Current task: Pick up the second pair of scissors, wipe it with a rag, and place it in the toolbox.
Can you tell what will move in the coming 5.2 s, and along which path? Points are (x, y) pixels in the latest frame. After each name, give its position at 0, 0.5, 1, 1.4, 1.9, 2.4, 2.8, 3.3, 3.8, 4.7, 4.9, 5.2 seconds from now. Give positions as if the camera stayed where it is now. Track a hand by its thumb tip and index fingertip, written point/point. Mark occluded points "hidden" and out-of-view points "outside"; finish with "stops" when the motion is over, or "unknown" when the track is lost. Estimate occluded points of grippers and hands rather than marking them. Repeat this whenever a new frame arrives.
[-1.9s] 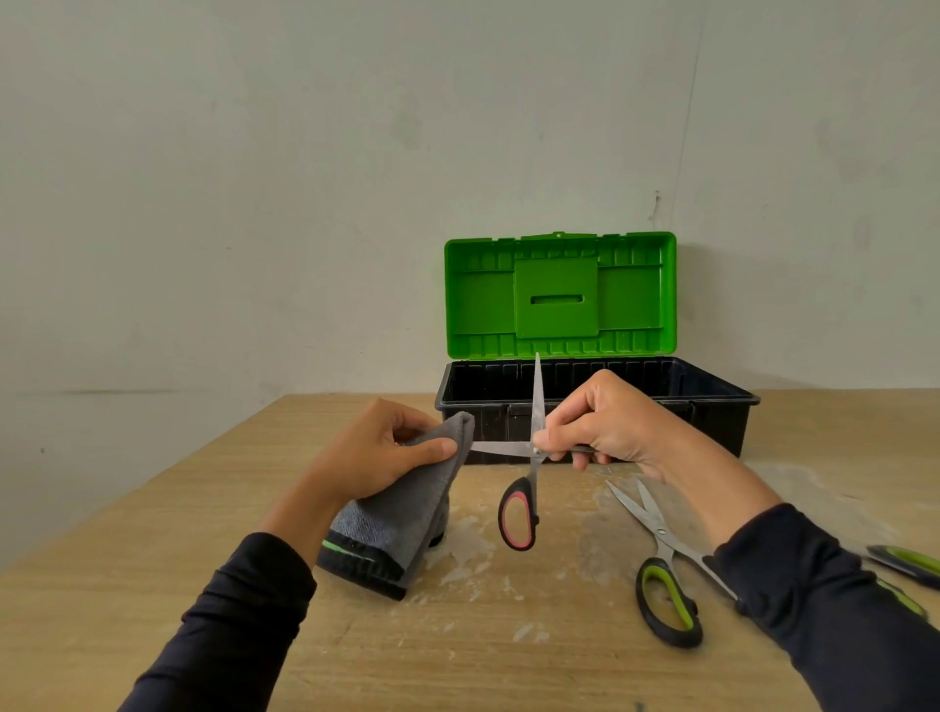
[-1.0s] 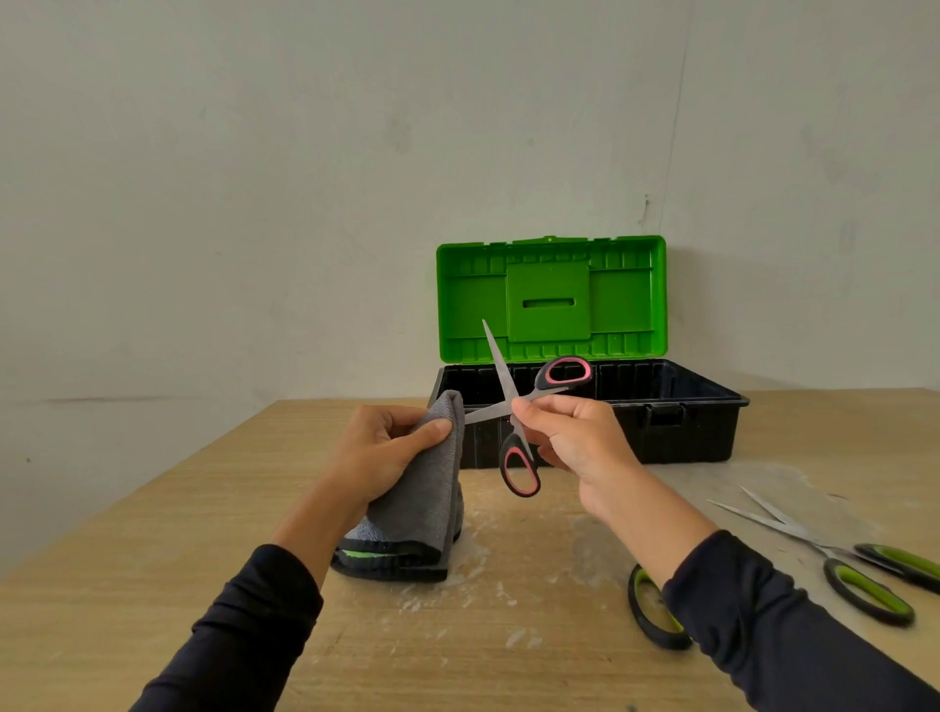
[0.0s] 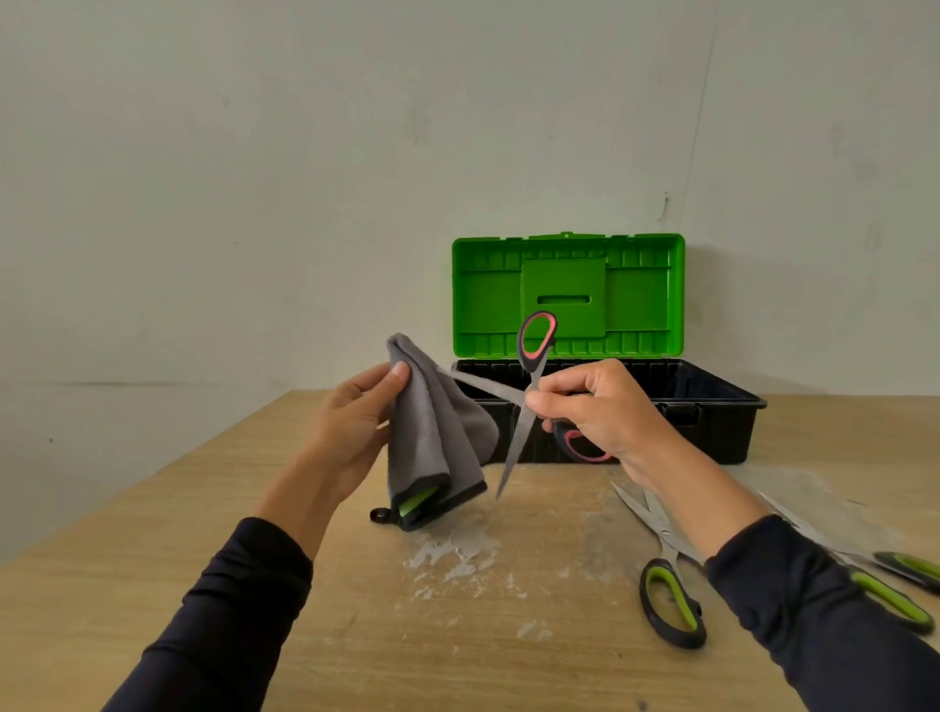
small scissors with pink and black handles: (530, 399) (515, 427) (508, 446) (513, 444) (509, 445) (522, 442) (537, 432) (525, 432) (517, 457) (536, 394) stops
gray rag with black trim: (432, 437) (431, 483) (427, 507) (417, 504) (422, 505) (423, 507) (404, 503) (400, 501) (395, 507) (399, 490) (425, 482) (461, 472)
left hand: (409, 365)/(431, 366) (483, 409)/(483, 411) (501, 444)/(504, 451) (484, 436)/(482, 456) (494, 436)/(493, 458) (491, 438)/(501, 440) (467, 426)/(477, 432) (450, 425)/(461, 441) (443, 432)/(452, 456) (432, 412)/(436, 436) (444, 404)/(454, 418) (467, 384)/(460, 378)
right hand: (524, 398)/(521, 408) (511, 427)/(521, 441) (506, 450)/(508, 449) (508, 440)/(516, 448) (511, 444)/(516, 450) (517, 437)/(527, 445) (536, 429)/(538, 431) (552, 419)/(520, 413) (519, 464)/(499, 443) (528, 398)/(526, 394) (533, 389)/(531, 397) (526, 388)/(523, 398)

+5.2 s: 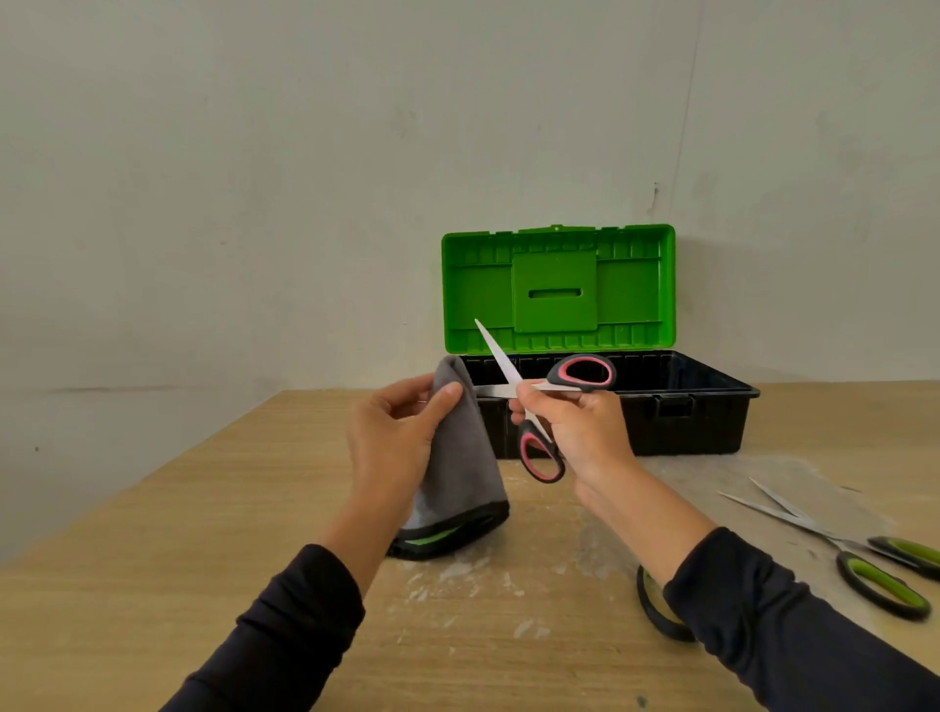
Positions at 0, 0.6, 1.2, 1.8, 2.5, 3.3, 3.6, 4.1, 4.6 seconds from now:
small scissors with pink and black handles: (523, 391) (521, 379) (499, 396) (494, 400) (543, 371) (494, 419) (504, 414) (536, 410) (562, 389)
gray rag with black trim: (454, 470) (459, 456) (478, 465) (457, 449) (418, 442) (483, 465) (490, 458) (462, 455) (431, 434)
left hand: (458, 380)/(451, 375) (430, 378)/(446, 389) (471, 401)/(476, 393) (426, 379)/(435, 382) (389, 382)/(395, 378) (461, 425)/(454, 386) (461, 418)/(445, 386) (449, 417)/(436, 383) (405, 384)/(397, 353)
right hand: (518, 383)/(516, 393) (513, 384)/(513, 378) (489, 403)/(486, 394) (488, 410)/(494, 398) (540, 375)/(540, 376) (496, 416)/(509, 406) (506, 408)/(511, 397) (535, 406)/(539, 400) (565, 382)/(569, 382)

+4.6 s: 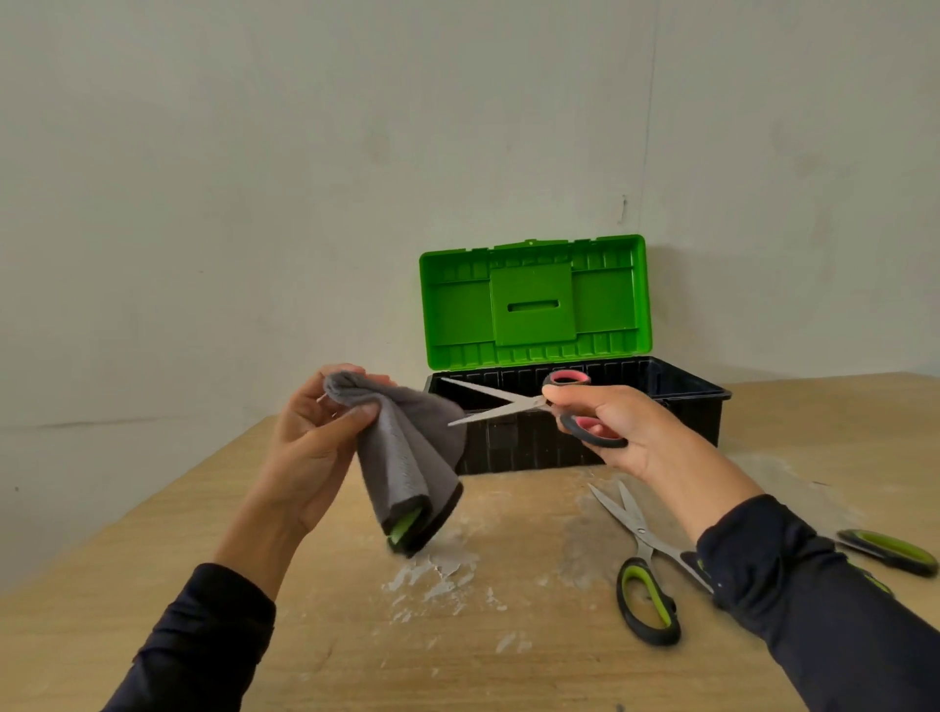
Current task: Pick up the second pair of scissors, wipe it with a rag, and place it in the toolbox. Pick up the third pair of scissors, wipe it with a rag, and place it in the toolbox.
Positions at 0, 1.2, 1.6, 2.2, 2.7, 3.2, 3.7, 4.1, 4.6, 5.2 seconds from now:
small scissors with pink and black handles: (536, 402) (474, 416) (455, 413) (465, 421) (536, 363) (541, 419) hidden hidden hidden hidden
gray rag with black trim: (408, 455) (445, 541) stops
left hand: (379, 407)/(372, 377) (436, 414)/(426, 378) (417, 408)/(409, 391) (418, 404)/(407, 395) (541, 474)/(544, 458) (541, 486)/(550, 469) (542, 487)/(549, 469) (541, 490)/(549, 467) (545, 482)/(551, 475) (528, 515)/(511, 497)
right hand: (539, 395)/(543, 395) (488, 407)/(531, 380) (489, 439)/(488, 402) (490, 443)/(487, 417) (560, 374)/(561, 357) (578, 418)/(572, 410) (580, 411)/(564, 420) (555, 412)/(557, 408) (589, 417)/(596, 429) (591, 525)/(628, 497)

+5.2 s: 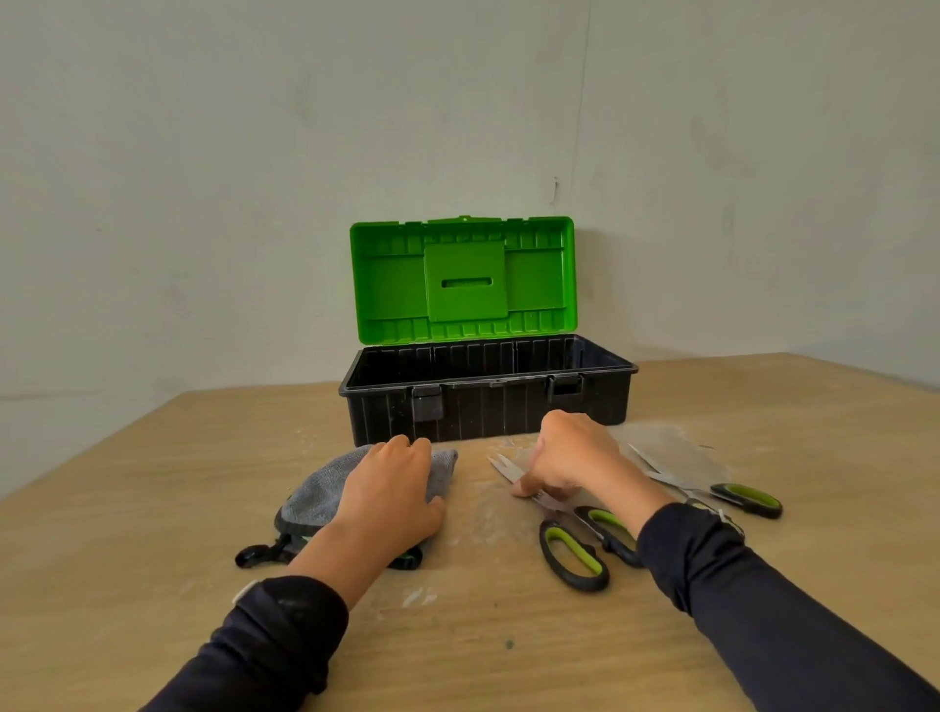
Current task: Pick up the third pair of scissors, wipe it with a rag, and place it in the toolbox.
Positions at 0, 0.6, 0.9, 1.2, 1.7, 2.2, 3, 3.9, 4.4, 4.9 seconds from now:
gray rag with black trim: (350, 502) (350, 501) (353, 488) (392, 466) (419, 476) (414, 464) (425, 429) (414, 438) (424, 417) (421, 410)
large scissors with green and black handles: (552, 501) (538, 493) (524, 473) (512, 432) (478, 406) (478, 412) (456, 439) (461, 438) (459, 431) (469, 428)
left hand: (445, 481)/(430, 464) (427, 471)/(420, 472) (398, 438)/(393, 452) (405, 408)/(399, 408) (467, 435)/(465, 438) (446, 440)/(443, 432) (417, 420)/(443, 410) (421, 463)/(426, 434) (433, 400)/(442, 390) (394, 375)/(430, 379)
right hand: (506, 489)/(542, 462) (504, 495)/(528, 470) (500, 452)/(499, 460) (499, 408)/(489, 411) (486, 377)/(477, 378) (477, 412)/(477, 402) (448, 434)/(457, 436) (456, 430)/(467, 428) (449, 430)/(455, 417) (454, 423)/(469, 419)

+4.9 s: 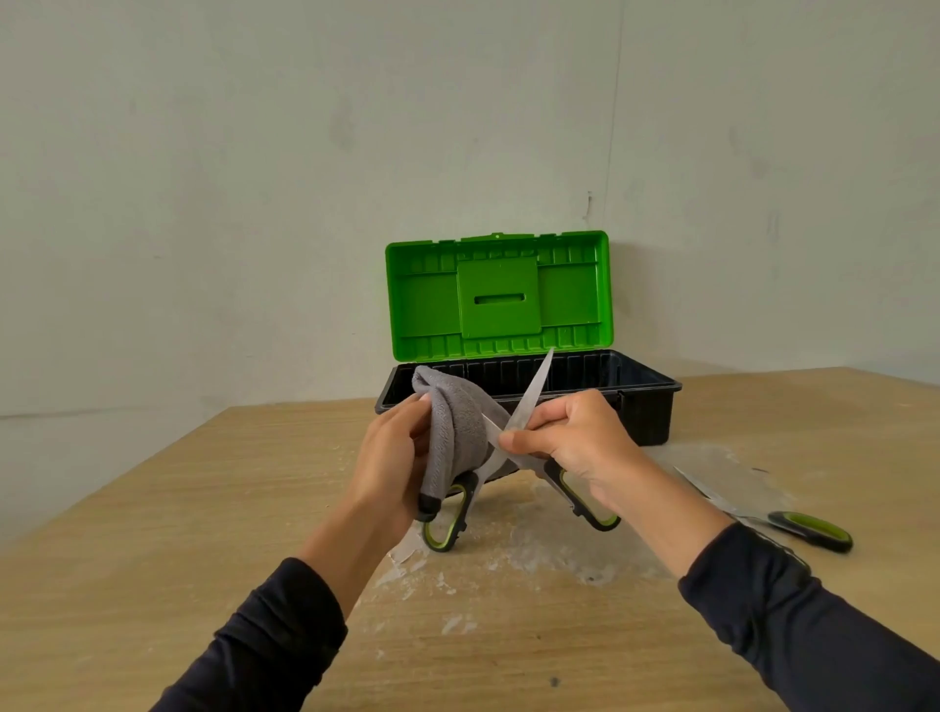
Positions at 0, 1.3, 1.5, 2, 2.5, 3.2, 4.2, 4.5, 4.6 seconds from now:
gray rag with black trim: (458, 430) (449, 449) (453, 460) (450, 452) (453, 452) (446, 450) (474, 462) (413, 438) (410, 430)
large scissors with green and black handles: (507, 448) (495, 436) (493, 435) (495, 436) (501, 440) (499, 423) (539, 381) (555, 385) (541, 396)
left hand: (431, 394)/(466, 398) (454, 407)/(449, 388) (474, 423)/(474, 401) (462, 408)/(461, 391) (454, 408)/(458, 393) (428, 398)/(435, 392) (448, 414)/(447, 399) (401, 388)/(387, 381) (401, 376)/(392, 368)
right hand: (491, 442)/(507, 439) (490, 429)/(501, 419) (488, 426)/(499, 414) (487, 428)/(500, 416) (492, 435)/(504, 422) (506, 414)/(511, 398) (538, 375)/(535, 390) (550, 379)/(557, 392) (534, 389)/(543, 403)

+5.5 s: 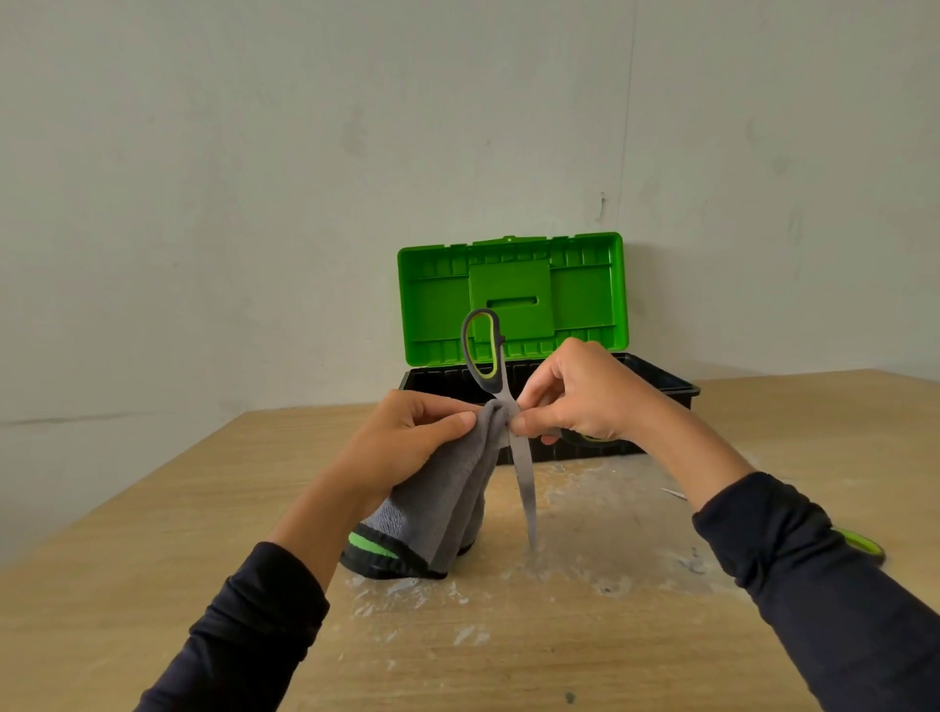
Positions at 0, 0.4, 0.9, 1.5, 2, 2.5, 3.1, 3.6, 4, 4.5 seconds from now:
gray rag with black trim: (435, 499) (434, 516) (405, 514) (405, 510) (421, 509) (391, 515) (399, 482) (432, 512) (425, 498) (425, 509)
large scissors with green and black handles: (515, 423) (510, 436) (519, 435) (514, 437) (505, 445) (532, 430) (550, 438) (502, 445) (496, 437) (501, 446)
left hand: (475, 415)/(497, 413) (500, 452)/(492, 437) (468, 438)/(463, 433) (463, 441)/(461, 428) (490, 449)/(483, 435) (450, 442)/(445, 433) (431, 399)/(428, 392) (490, 445)/(499, 429) (485, 437)/(480, 422) (491, 440)/(486, 430)
right hand: (509, 425)/(514, 421) (505, 435)/(505, 429) (515, 427)/(519, 422) (506, 429)/(510, 424) (497, 438)/(499, 428) (529, 423)/(530, 419) (539, 428)/(545, 430) (488, 442)/(495, 434) (487, 427)/(492, 421) (487, 431)/(492, 421)

